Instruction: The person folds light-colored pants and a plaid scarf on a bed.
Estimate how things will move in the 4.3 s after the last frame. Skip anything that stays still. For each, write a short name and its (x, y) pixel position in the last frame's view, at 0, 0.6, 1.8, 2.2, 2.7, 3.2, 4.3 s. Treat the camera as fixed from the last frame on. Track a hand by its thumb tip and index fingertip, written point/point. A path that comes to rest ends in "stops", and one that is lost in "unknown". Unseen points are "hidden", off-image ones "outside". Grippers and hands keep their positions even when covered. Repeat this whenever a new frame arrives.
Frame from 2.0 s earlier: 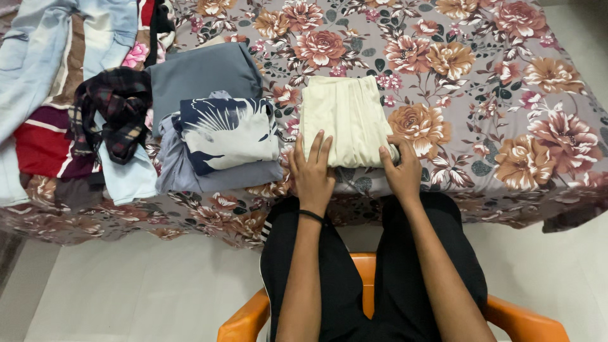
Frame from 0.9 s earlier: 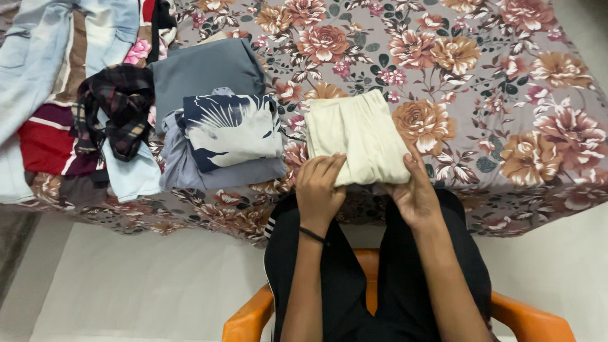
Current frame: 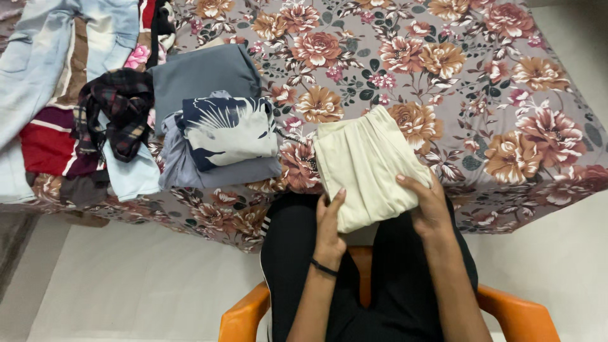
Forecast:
folded cream pants: (370, 168) (375, 182) (187, 27) (211, 81) (203, 76) stops
dark plaid scarf: (118, 107) (118, 107) (118, 107) (118, 107) (118, 107) (127, 98) (299, 250)
left hand: (342, 192)/(338, 184) (354, 196)/(344, 175) (210, 63)/(175, 69) (231, 84)/(225, 86) (154, 77)/(158, 66) (131, 113)/(122, 104) (267, 260)/(274, 231)
right hand: (399, 179)/(402, 158) (410, 191)/(417, 176) (221, 3)/outside (229, 75)/(224, 61) (207, 90)/(203, 83) (186, 138)/(184, 133) (324, 210)/(321, 194)

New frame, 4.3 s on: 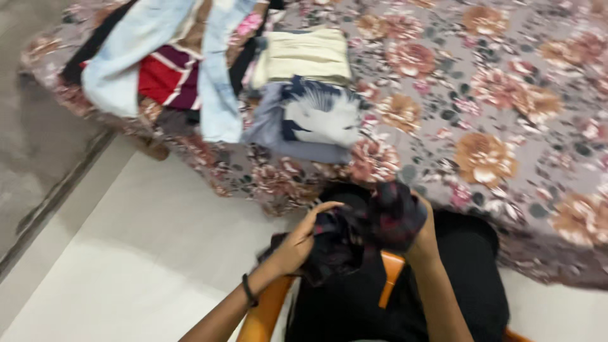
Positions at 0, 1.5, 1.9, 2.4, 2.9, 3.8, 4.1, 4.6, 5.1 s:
dark plaid scarf: (353, 233) (455, 146) (450, 156) (450, 161) (463, 165) (462, 176) (452, 171) (438, 168) (446, 199)
left hand: (322, 233)/(335, 209) (398, 187)/(378, 166) (387, 190)/(381, 179) (373, 179)/(371, 172) (405, 186)/(413, 180) (372, 184)/(401, 181) (428, 216)/(405, 180) (395, 220)/(390, 181) (431, 171)/(416, 128)
right hand: (383, 206)/(384, 191) (424, 202)/(428, 192) (436, 211)/(432, 202) (460, 213)/(456, 205) (450, 215)/(450, 188) (477, 232)/(497, 215) (463, 262)/(479, 229) (422, 302)/(404, 259) outside/(501, 336)

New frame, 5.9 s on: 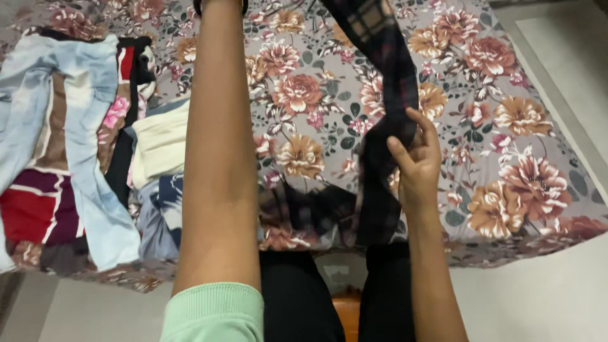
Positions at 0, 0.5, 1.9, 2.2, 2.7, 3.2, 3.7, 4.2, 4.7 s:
dark plaid scarf: (394, 109) (370, 122) (382, 157) (368, 166) (365, 170) (354, 180) (340, 176) (352, 78) (344, 45)
left hand: (292, 35)/(269, 19) (344, 199)/(335, 172) (345, 262)/(346, 246) (329, 262)/(324, 248) (334, 256)/(344, 242) (330, 281)/(322, 240) (313, 200)/(308, 188) (284, 54)/(291, 54) (305, 115)/(313, 102)
right hand: (389, 146)/(410, 116) (377, 201)/(397, 176) (353, 269)/(361, 241) (353, 279)/(347, 259) (366, 267)/(359, 250) (354, 318)/(339, 285) outside/(360, 332) (379, 145)/(381, 129) (364, 164)/(370, 157)

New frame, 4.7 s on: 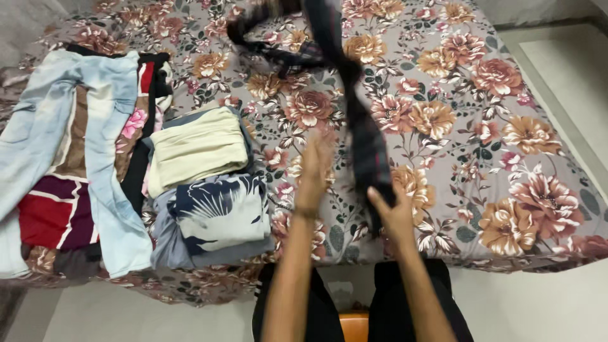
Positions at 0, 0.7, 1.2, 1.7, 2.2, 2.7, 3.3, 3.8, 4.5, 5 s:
dark plaid scarf: (348, 76) (324, 143) (326, 153) (331, 163) (334, 168) (345, 185) (338, 191) (336, 192) (341, 193) (334, 199)
left hand: (311, 143)/(318, 129) (359, 260)/(376, 247) (340, 257)/(341, 252) (335, 249)/(348, 247) (341, 254)/(357, 253) (315, 271)/(311, 259) (323, 276)/(323, 266) (325, 277)/(333, 252) (336, 272)/(339, 259) (344, 287)/(337, 271)
right hand: (370, 191)/(375, 183) (399, 260)/(387, 251) (398, 263)/(388, 259) (388, 266)/(381, 265) (389, 266)/(381, 260) (414, 272)/(400, 258) (409, 278)/(394, 265) (402, 270)/(391, 262) (416, 282)/(399, 266) (416, 281)/(398, 267)

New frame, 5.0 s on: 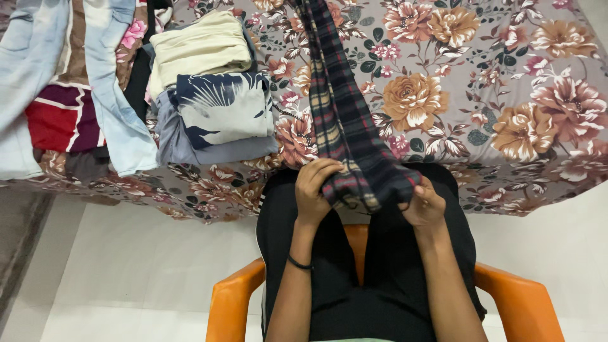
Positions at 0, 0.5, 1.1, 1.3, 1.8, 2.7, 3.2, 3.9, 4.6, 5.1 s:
dark plaid scarf: (342, 103) (334, 96) (332, 96) (332, 95) (336, 98) (323, 66) (320, 61) (318, 56) (321, 60) (331, 61)
left hand: (348, 182)/(341, 167) (333, 179)/(335, 172) (338, 187)/(339, 175) (338, 185)/(341, 174) (344, 202)/(343, 193) (315, 123)/(306, 125) (331, 170)/(316, 142) (317, 159)/(313, 153) (322, 163)/(323, 154) (338, 163)/(337, 155)
right hand: (419, 190)/(402, 178) (405, 165)/(388, 161) (360, 191)/(369, 155) (369, 182)/(373, 152) (424, 190)/(421, 169) (381, 108)/(386, 107) (369, 165)/(369, 140) (386, 146)/(384, 137) (391, 146)/(391, 138) (413, 140)/(413, 136)

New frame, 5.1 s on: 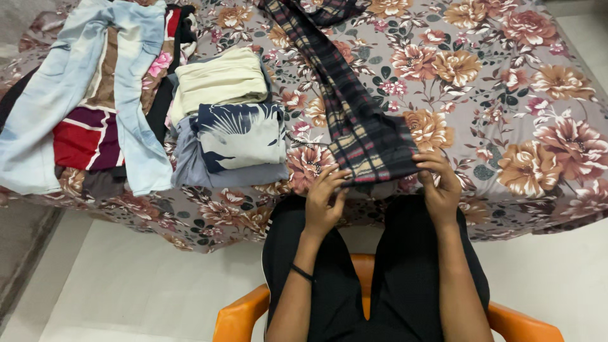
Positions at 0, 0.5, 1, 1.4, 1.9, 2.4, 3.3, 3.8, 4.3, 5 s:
dark plaid scarf: (343, 93) (347, 98) (346, 100) (343, 92) (346, 97) (350, 105) (343, 101) (340, 97) (346, 111) (335, 97)
left hand: (346, 188)/(346, 180) (368, 198)/(362, 193) (352, 187)/(347, 173) (340, 168)/(330, 154) (342, 143)/(331, 143) (334, 142)/(330, 140) (344, 173)/(334, 150) (340, 189)/(342, 178) (358, 212)/(357, 208) (329, 157)/(321, 150)
right hand: (420, 169)/(420, 165) (443, 168)/(440, 166) (412, 165)/(409, 161) (406, 147)/(410, 135) (384, 126)/(391, 122) (387, 123)/(392, 124) (397, 126)/(400, 121) (405, 181)/(403, 170) (430, 196)/(430, 192) (389, 138)/(389, 135)

